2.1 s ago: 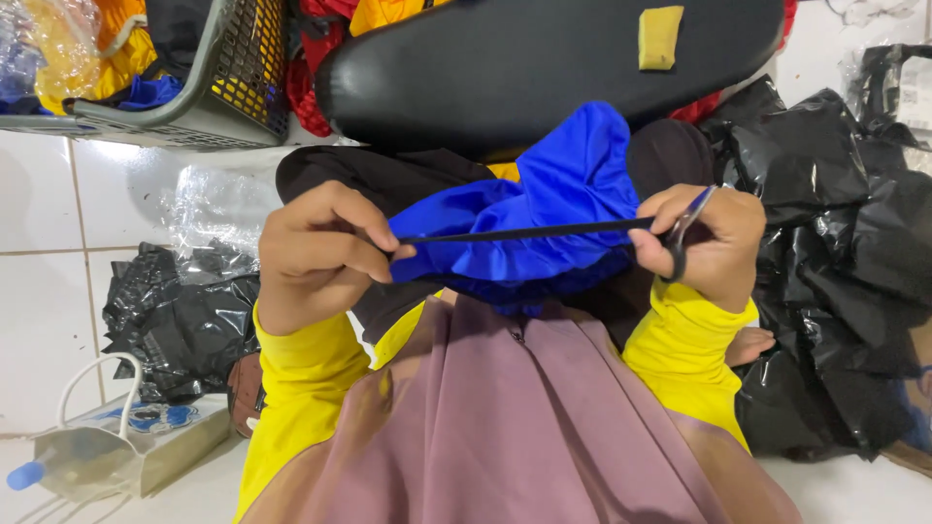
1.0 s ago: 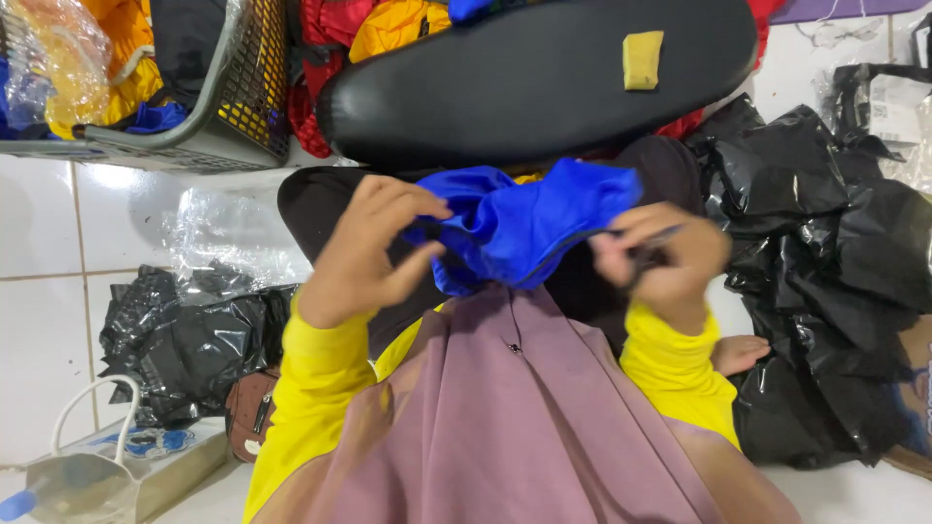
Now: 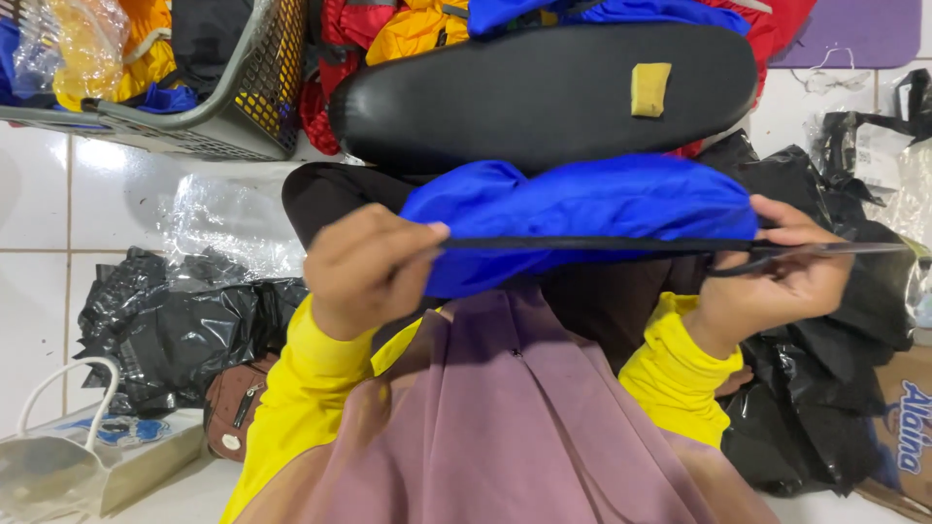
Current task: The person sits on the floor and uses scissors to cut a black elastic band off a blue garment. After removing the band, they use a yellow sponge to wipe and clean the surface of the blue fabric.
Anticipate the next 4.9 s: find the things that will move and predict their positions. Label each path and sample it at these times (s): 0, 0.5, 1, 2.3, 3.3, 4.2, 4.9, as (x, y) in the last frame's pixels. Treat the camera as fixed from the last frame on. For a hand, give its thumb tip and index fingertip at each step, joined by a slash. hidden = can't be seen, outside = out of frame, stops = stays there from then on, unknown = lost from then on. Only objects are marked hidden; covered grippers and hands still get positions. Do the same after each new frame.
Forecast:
blue fabric cover with black elastic: (561, 218) (504, 247) (517, 243) (489, 211) (510, 244) (481, 224) (514, 207)
black-handled scissors: (794, 255) (731, 245) (760, 215) (568, 226) (661, 215) (622, 216) (590, 233)
left hand: (426, 236)/(445, 234) (357, 212)/(341, 232) (350, 205)/(334, 228) (513, 259)/(505, 269) (414, 189)/(388, 193) (403, 186)/(370, 201) (534, 246)/(505, 178)
right hand: (748, 200)/(762, 240) (696, 266)/(722, 194) (742, 218)/(748, 155) (550, 207)/(545, 196) (629, 235)/(647, 200) (560, 242)/(590, 207) (553, 247)/(567, 235)

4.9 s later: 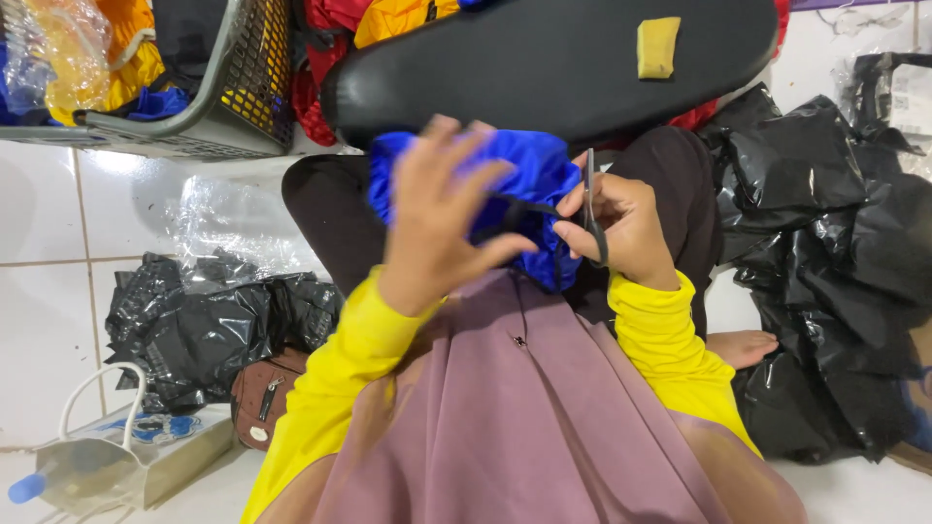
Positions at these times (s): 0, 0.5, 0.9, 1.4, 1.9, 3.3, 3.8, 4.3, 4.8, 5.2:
blue fabric cover with black elastic: (510, 189) (533, 202) (537, 217) (536, 220) (529, 198) (534, 246) (533, 245) (441, 205) (492, 201) (486, 193)
black-handled scissors: (591, 211) (645, 210) (643, 211) (642, 179) (695, 189) (756, 202) (757, 195) (666, 222) (648, 227) hidden
left hand: (530, 230)/(494, 161) (534, 228)/(545, 230) (507, 197)/(513, 234) (486, 185)/(496, 220) (468, 238)/(456, 180) (369, 150)/(375, 181) (375, 147)/(380, 173) (348, 146)/(355, 161) (467, 189)/(461, 194) (523, 271)/(524, 231)
right hand: (554, 228)/(567, 214) (594, 207)/(617, 201) (592, 214)/(615, 209) (615, 172)/(628, 176) (646, 185)/(671, 183) (720, 213)/(742, 121) (719, 193)/(752, 114) (640, 237)/(686, 228) (638, 244)/(639, 226) (575, 188)/(542, 175)

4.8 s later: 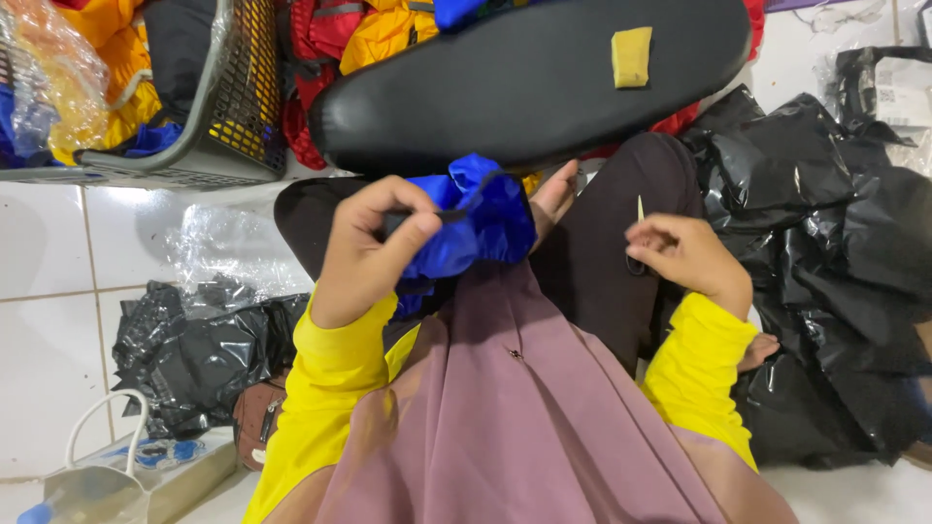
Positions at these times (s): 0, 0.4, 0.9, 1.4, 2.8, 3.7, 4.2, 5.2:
blue fabric cover with black elastic: (466, 226) (467, 214) (461, 48) (456, 63) (475, 62) (489, 69) (516, 63) (511, 58)
yellow sponge: (631, 57) (631, 57) (631, 57) (631, 57) (631, 57) (631, 57) (644, 56) (649, 81)
left hand: (441, 215)/(436, 220) (500, 292)/(500, 253) (309, 123)/(306, 91) (350, 127)/(324, 118) (324, 182)/(311, 150) (336, 102)/(319, 90) (530, 108)/(506, 52) (506, 99)/(491, 61)
right hand: (627, 255)/(628, 237) (558, 204)/(524, 193) (654, 53)/(666, 38) (624, 98)/(637, 89) (494, 153)/(499, 139) (555, 136)/(552, 126) (633, 53)/(657, 32) (655, 33)/(663, 27)

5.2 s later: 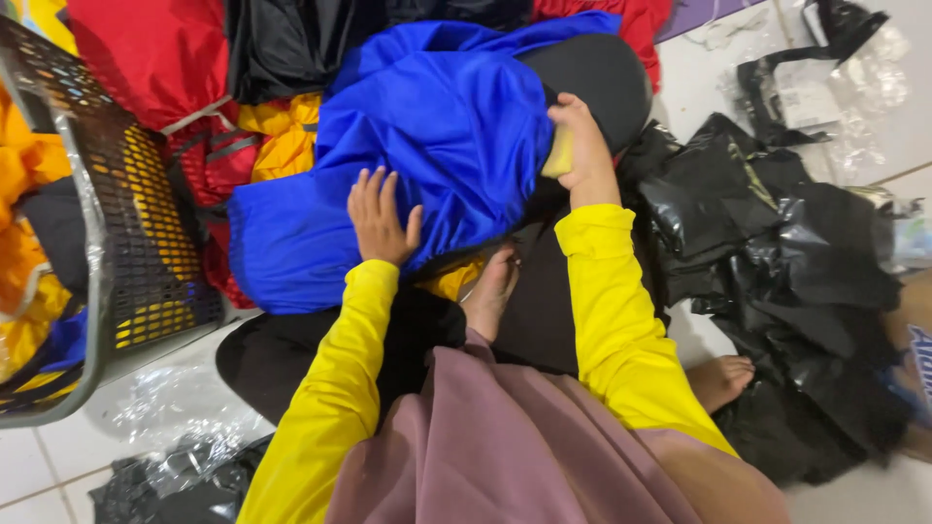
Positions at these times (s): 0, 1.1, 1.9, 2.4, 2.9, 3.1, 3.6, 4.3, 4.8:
blue fabric cover with black elastic: (415, 167) (472, 135) (452, 162) (439, 171) (440, 193) (444, 193) (445, 184) (454, 163) (464, 161)
yellow sponge: (559, 151) (660, 112) (636, 168) (577, 161) hidden hidden hidden (497, 123) (425, 193)
left hand: (421, 207)/(395, 175) (457, 231)/(442, 204) (452, 269)/(460, 262) (457, 270)/(463, 265) (478, 293)/(484, 292) (481, 294)/(485, 293) (474, 275)/(470, 269) (398, 208)/(399, 187) (396, 226)/(390, 222)
right hand: (550, 110)/(557, 100) (642, 53)/(636, 67) (659, 111)/(655, 109) (564, 157)/(563, 145) (584, 151)/(598, 166) (590, 146)/(598, 162) (610, 170)/(617, 182) (495, 135)/(508, 127) (436, 196)/(430, 191)

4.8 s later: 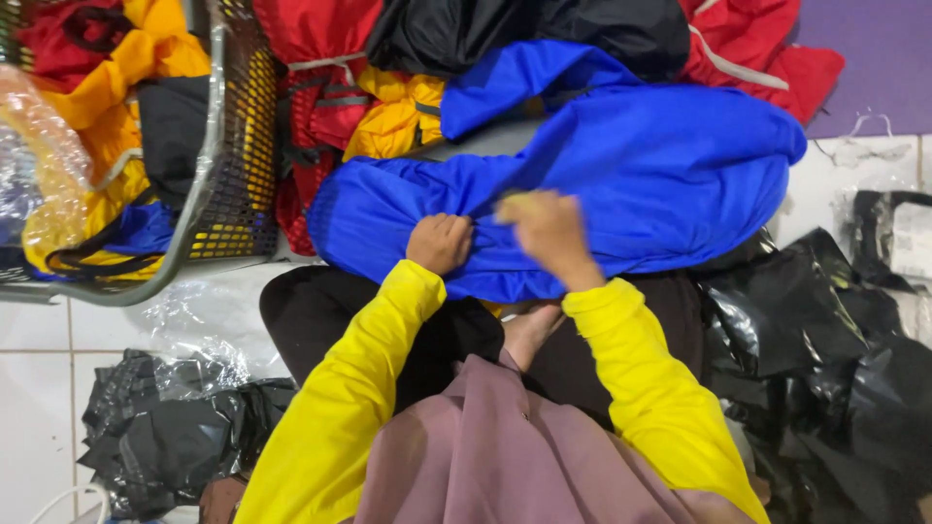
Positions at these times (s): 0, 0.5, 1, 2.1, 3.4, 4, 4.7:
blue fabric cover with black elastic: (561, 192) (549, 192) (549, 197) (552, 207) (539, 197) (521, 202) (546, 210)
yellow sponge: (510, 208) (507, 194) (713, 179) (718, 146) (355, 208) (485, 176) (649, 200)
left hand: (472, 230)/(467, 224) (488, 220)/(487, 211) (484, 204)/(476, 169) (510, 221)/(511, 202) (315, 185)/(309, 190) (304, 181)/(302, 188) (304, 186)/(310, 191)
right hand: (526, 217)/(522, 211) (523, 203)/(528, 187) (696, 177)/(735, 165) (701, 152)/(715, 146) (346, 221)/(342, 205) (486, 175)/(494, 151) (642, 193)/(657, 181)

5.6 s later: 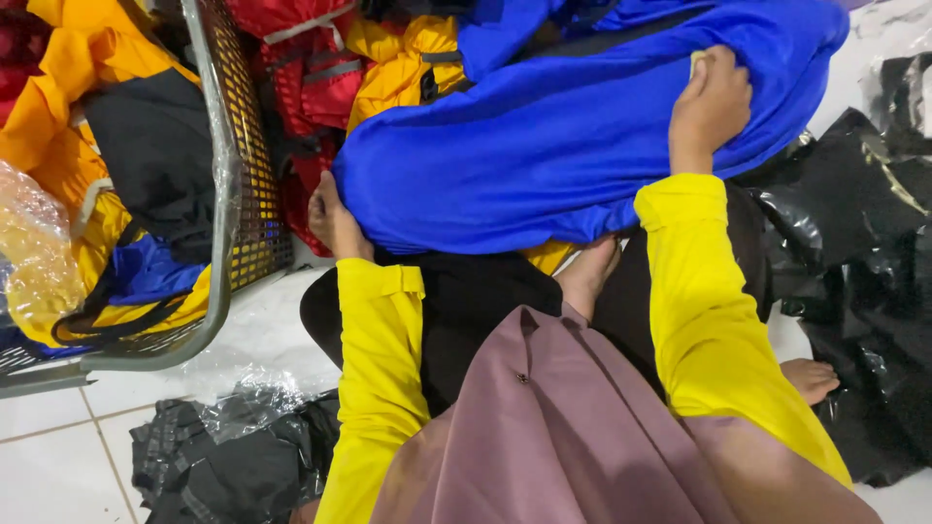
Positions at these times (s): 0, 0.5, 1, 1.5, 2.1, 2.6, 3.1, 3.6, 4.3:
yellow sponge: (700, 64) (442, 205) (704, 127) (591, 144) (494, 151) (505, 209) (436, 110) (575, 79) (633, 123)
left hand: (324, 172)/(333, 180) (328, 170)/(334, 183) (338, 179)/(309, 172) (378, 172)/(376, 164) (384, 176)/(383, 180) (471, 183)/(464, 147) (470, 180)/(462, 187) (480, 182)/(466, 189) (632, 176)/(624, 103)
right hand: (698, 63)/(705, 51) (431, 220)/(434, 209) (697, 126)/(715, 110) (575, 148)/(588, 139) (495, 166)/(495, 145) (500, 219)/(500, 193) (432, 102)/(435, 98) (565, 83)/(576, 77) (623, 128)/(635, 98)

